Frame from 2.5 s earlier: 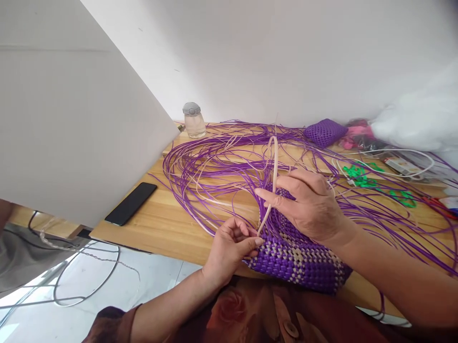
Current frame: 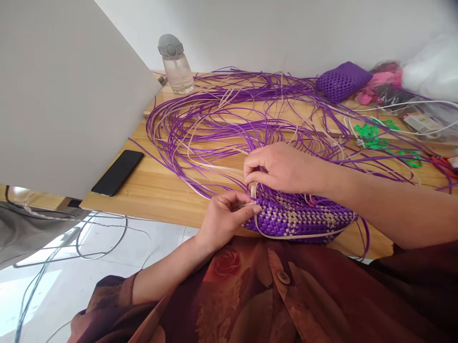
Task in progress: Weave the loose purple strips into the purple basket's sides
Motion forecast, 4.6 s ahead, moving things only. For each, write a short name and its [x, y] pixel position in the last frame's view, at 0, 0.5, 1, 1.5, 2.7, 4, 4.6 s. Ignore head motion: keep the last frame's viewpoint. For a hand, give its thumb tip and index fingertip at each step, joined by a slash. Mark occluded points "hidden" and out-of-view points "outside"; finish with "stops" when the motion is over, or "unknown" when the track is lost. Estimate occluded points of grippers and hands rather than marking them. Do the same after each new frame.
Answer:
purple woven basket: [299, 206] [297, 187] [299, 187] [303, 194] [297, 206] stops
purple weaving strip: hidden [262, 188] [263, 195] [286, 192] [263, 197] [251, 191] [238, 196]
left hand: [263, 208]/[254, 207] [259, 205]/[252, 203] [259, 200]/[253, 208] [261, 197]/[252, 204] [259, 203]/[252, 207] [260, 205]/[249, 207] [257, 208]/[251, 208]
right hand: [249, 176]/[252, 184] [268, 200]/[274, 209] [272, 204]/[274, 212] [286, 234]/[278, 237] [253, 183]/[259, 187] [251, 196]/[247, 193] [241, 195]/[246, 196]

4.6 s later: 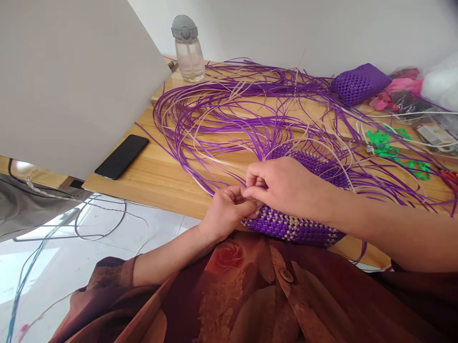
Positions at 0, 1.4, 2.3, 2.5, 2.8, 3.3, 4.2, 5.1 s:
purple woven basket: [302, 208] [309, 204] [313, 206] [313, 206] [310, 200] [315, 194] [313, 194] [307, 202]
beige weaving strip: hidden [249, 205] [247, 204] [248, 207] [250, 197] [250, 196] [254, 212] [256, 216]
purple weaving strip: [245, 191] [214, 218] [222, 178] [221, 182] [224, 193] [217, 220] [220, 214] [222, 174]
left hand: [263, 204]/[257, 204] [260, 197]/[256, 200] [261, 198]/[255, 201] [263, 197]/[257, 199] [259, 196]/[254, 197] [261, 197]/[253, 200] [268, 204]/[258, 207] [262, 199]/[256, 202]
right hand: [248, 189]/[253, 191] [240, 193]/[243, 195] [262, 189]/[262, 195] [261, 191]/[263, 195] [264, 192]/[263, 188] [266, 211]/[268, 214] [268, 228]/[269, 233] [257, 185]/[264, 191]

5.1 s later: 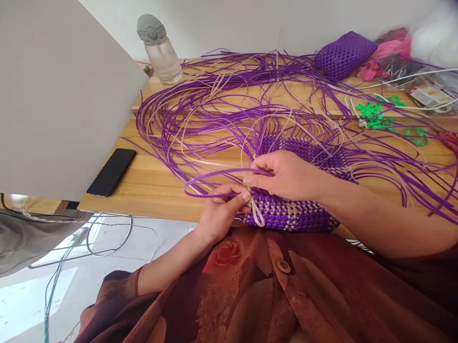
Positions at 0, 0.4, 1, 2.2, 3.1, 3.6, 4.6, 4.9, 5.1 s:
purple woven basket: [297, 191] [293, 194] [292, 192] [307, 196] [301, 197] [304, 193] [299, 199] stops
beige weaving strip: [256, 210] [258, 153] [251, 155] [242, 158] [259, 108] [272, 140] hidden hidden hidden
purple weaving strip: [208, 175] [226, 160] [214, 149] hidden hidden hidden hidden hidden hidden
bunch of loose purple and beige strips: [163, 159] [163, 159] [163, 159] [163, 159] [163, 159] [163, 159] [163, 159] [190, 185] [195, 176]
left hand: [252, 194]/[248, 198] [252, 196]/[247, 203] [252, 196]/[247, 204] [275, 186]/[268, 199] outside unknown
right hand: [244, 181]/[254, 186] [261, 130]/[269, 137] [261, 113]/[261, 127] [313, 221]/[313, 214] [310, 234]/[303, 225] [318, 228]/[312, 221] [315, 234]/[325, 217] [312, 235]/[325, 216] [311, 236]/[324, 216]

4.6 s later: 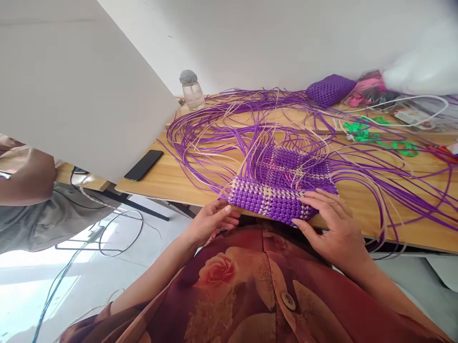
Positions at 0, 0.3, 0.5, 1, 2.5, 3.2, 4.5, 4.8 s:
purple woven basket: [283, 187] [281, 187] [281, 189] [282, 190] hidden hidden [290, 193] [284, 193]
bunch of loose purple and beige strips: [193, 173] [198, 183] [203, 179] [197, 177] [199, 161] [187, 161] [199, 171] [195, 176]
left hand: [234, 209]/[235, 205] [215, 190]/[215, 191] [185, 168]/[187, 169] [175, 160]/[181, 175] [120, 115]/[121, 120] [96, 119]/[101, 124] [165, 137]/[168, 140] [141, 129]/[142, 133]

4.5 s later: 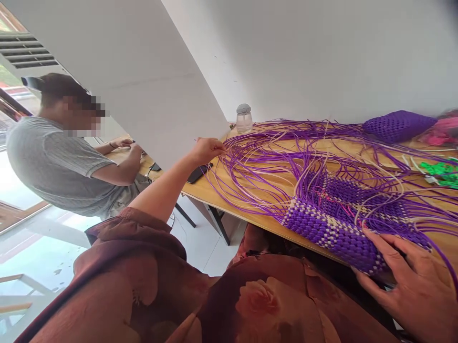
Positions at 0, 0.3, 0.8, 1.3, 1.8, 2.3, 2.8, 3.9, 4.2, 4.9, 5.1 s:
purple woven basket: [349, 227] [342, 225] [343, 225] [341, 223] [343, 221] [343, 217] [346, 221] [343, 212] [343, 211] [344, 208] [338, 201]
bunch of loose purple and beige strips: [243, 186] [238, 190] [236, 188] [235, 200] [238, 199] [236, 186] stops
left hand: [225, 153]/[226, 155] [209, 144]/[208, 148] [193, 148]/[191, 152] [208, 174]/[206, 181] [258, 218]/[258, 192] [228, 180]/[231, 178] [255, 201]/[262, 191] [330, 246]/[336, 215] unknown
right hand: [359, 256]/[368, 228] [359, 251]/[366, 224] [358, 252]/[367, 227] [356, 254]/[366, 226] [356, 261]/[367, 231] [352, 266]/[365, 232] outside unknown

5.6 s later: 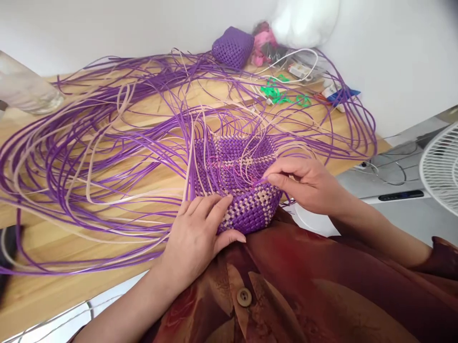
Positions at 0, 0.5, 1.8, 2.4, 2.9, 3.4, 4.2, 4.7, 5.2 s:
purple woven basket: [235, 186] [254, 180] [253, 196] [252, 195] [256, 192] [249, 185] [246, 186] [248, 188] [248, 191]
long purple strip: [263, 180] [270, 192] hidden hidden hidden hidden hidden hidden hidden
small bunch of purple strips: hidden hidden [253, 172] [250, 167] [251, 118] [243, 136] [232, 162] [245, 171] [245, 176]
left hand: [243, 236]/[230, 199] [262, 213]/[243, 200] [284, 200]/[271, 192] [279, 196]/[267, 187] [282, 192]/[271, 196] [269, 185]/[263, 188] [269, 187]/[264, 181] [274, 192]/[267, 191] [274, 196]/[268, 194]
right hand: [268, 175]/[264, 182] [286, 191]/[280, 193] [271, 172]/[271, 175] [266, 178]/[257, 176] [236, 87]/[239, 113] unknown

